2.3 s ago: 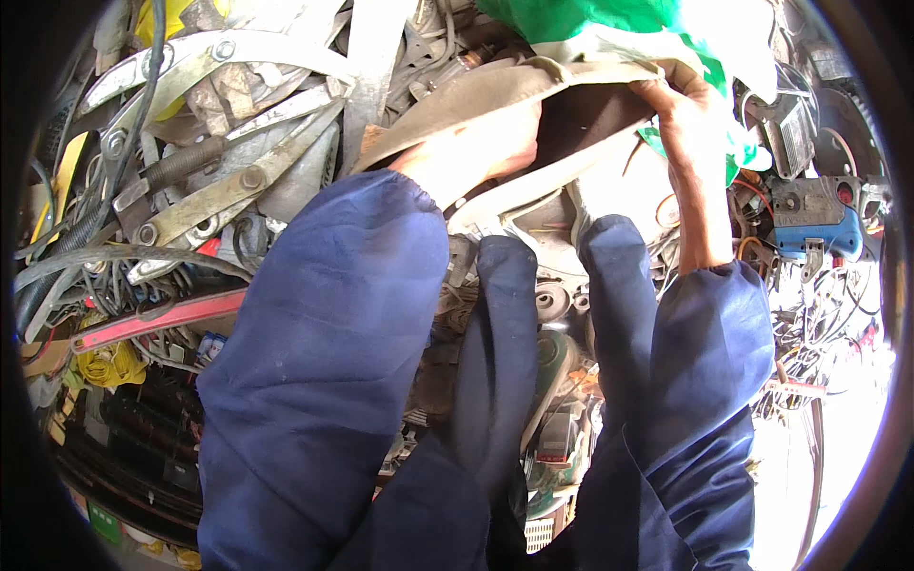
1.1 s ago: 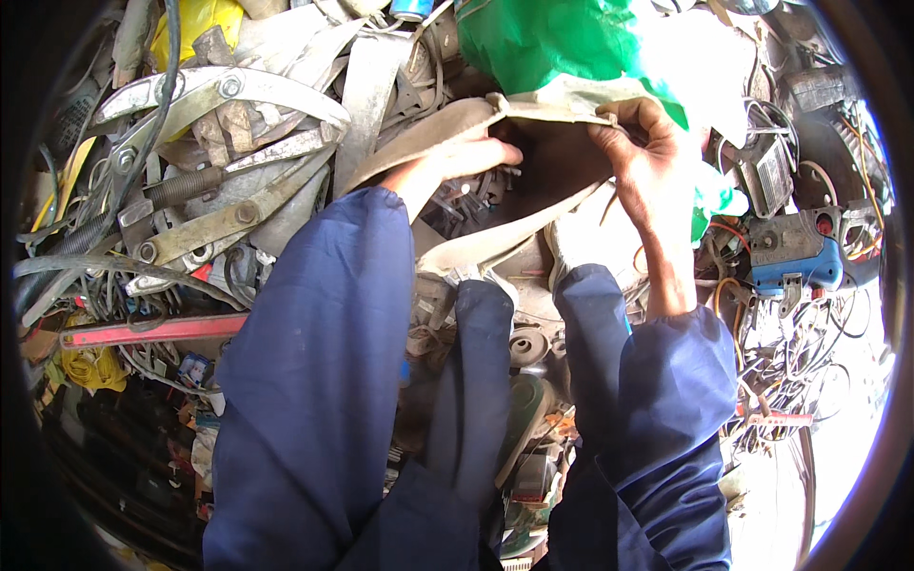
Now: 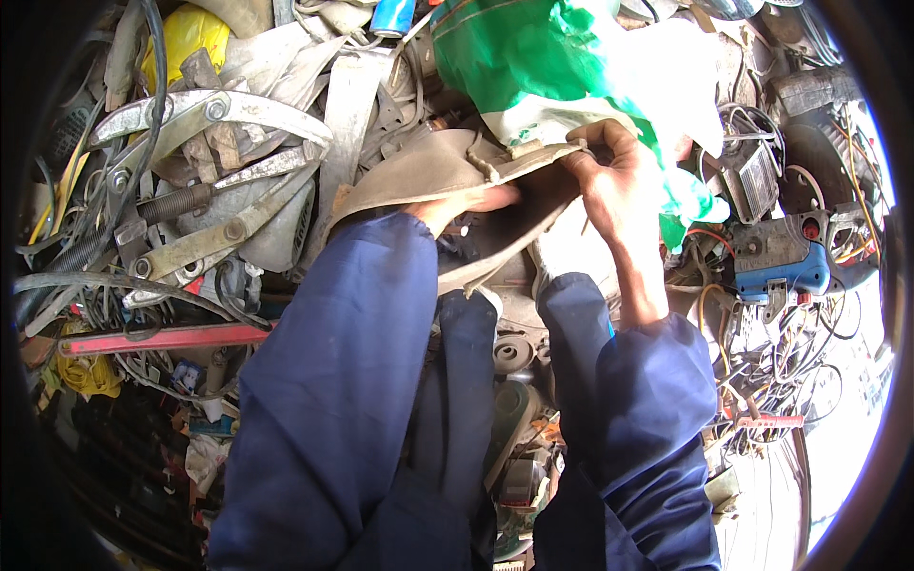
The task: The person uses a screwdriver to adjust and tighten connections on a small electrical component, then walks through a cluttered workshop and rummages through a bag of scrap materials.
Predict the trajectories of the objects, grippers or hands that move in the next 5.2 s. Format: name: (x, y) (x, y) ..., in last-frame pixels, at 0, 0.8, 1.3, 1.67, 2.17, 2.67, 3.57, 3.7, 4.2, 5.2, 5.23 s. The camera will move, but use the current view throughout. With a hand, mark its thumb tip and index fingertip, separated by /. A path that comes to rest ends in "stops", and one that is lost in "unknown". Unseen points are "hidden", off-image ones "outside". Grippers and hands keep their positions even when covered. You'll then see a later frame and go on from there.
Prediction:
beige canvas tool bag: (471, 197) (468, 212) (470, 225) (475, 240) (452, 273) (543, 260) (524, 276) (537, 271) (522, 266) (550, 270) (552, 270)
left hand: (502, 186)/(496, 170) (479, 275)/(479, 257) (470, 277)/(481, 246) (483, 354)/(479, 334) (448, 324)/(440, 318) (482, 268)/(470, 270) (503, 342)/(497, 356) (505, 343)/(499, 351) (495, 353)/(488, 360) (459, 272)/(450, 279) (463, 273)/(454, 282)
right hand: (564, 151)/(571, 142) (581, 165)/(589, 161) (610, 188)/(613, 176) (550, 215)/(565, 202) (542, 328)/(547, 319) (588, 313)/(589, 328) (596, 320)/(603, 315) (526, 313)/(530, 296) (495, 264)/(520, 237) (556, 264)/(554, 258) (557, 267)/(555, 261)

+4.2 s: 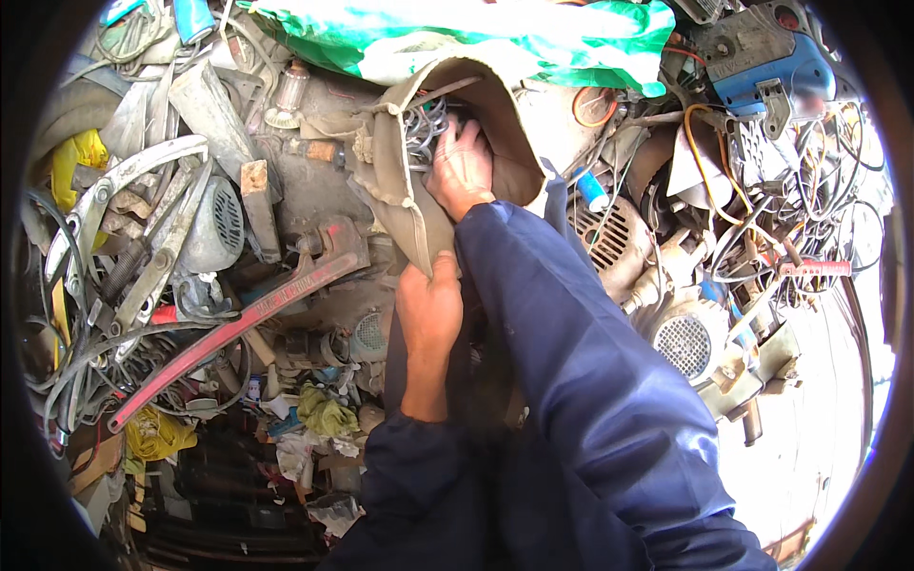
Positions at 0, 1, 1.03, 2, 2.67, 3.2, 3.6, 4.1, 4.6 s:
beige canvas tool bag: (446, 150) (545, 137) (542, 136) (508, 128) (480, 141) (560, 168) (614, 114) (423, 162) (240, 377)
left hand: (444, 252)/(448, 262) (344, 185)/(340, 196) (347, 184)/(342, 197) (364, 189)/(365, 204) (350, 191)/(350, 203) (374, 185)/(370, 194) (380, 190)/(374, 198) (388, 177)/(333, 146) (345, 285)/(329, 271)
right hand: (438, 159)/(454, 122) (489, 135)/(488, 130) (493, 137)/(490, 132) (372, 175)/(362, 159) (437, 177)/(432, 167) (448, 194)/(418, 164) (385, 165)/(382, 149) (565, 126)/(609, 117) (492, 248)/(485, 210)

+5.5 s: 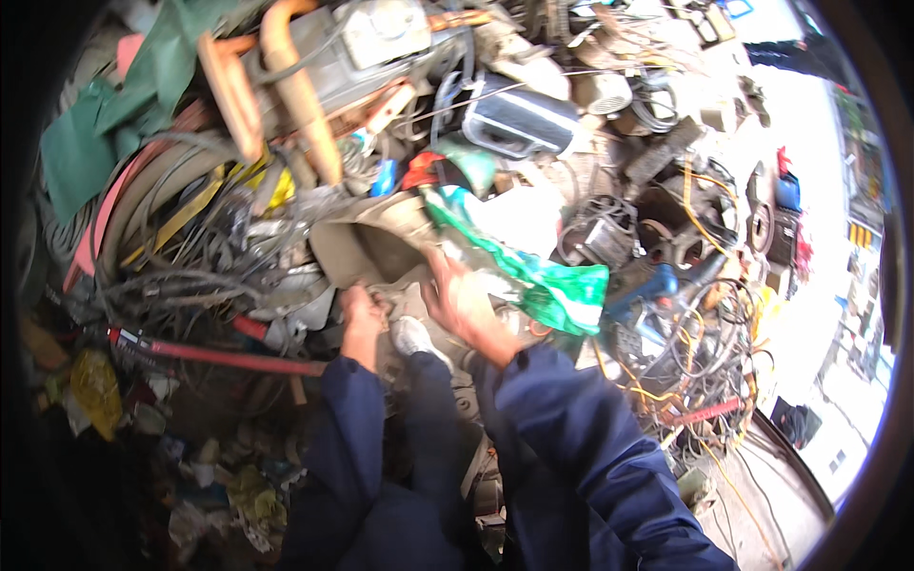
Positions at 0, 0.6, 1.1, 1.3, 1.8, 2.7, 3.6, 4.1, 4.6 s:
beige canvas tool bag: (374, 250) (421, 272) (421, 272) (421, 272) (421, 272) hidden hidden hidden hidden
left hand: (360, 279)/(365, 282) (358, 407)/(359, 414) (446, 334)/(441, 346) (573, 313)/(553, 327) (650, 282)/(622, 295) (647, 1)/(639, 12) (733, 16)/(734, 24) outside/(725, 5) unknown
right hand: (429, 284)/(431, 247) (608, 495)/(608, 496) (611, 505)/(600, 506) (625, 494)/(617, 494) (602, 481)/(593, 477) (720, 388)/(712, 386) (832, 237)/(827, 238) (841, 143)/(835, 143) (791, 38)/(786, 39)

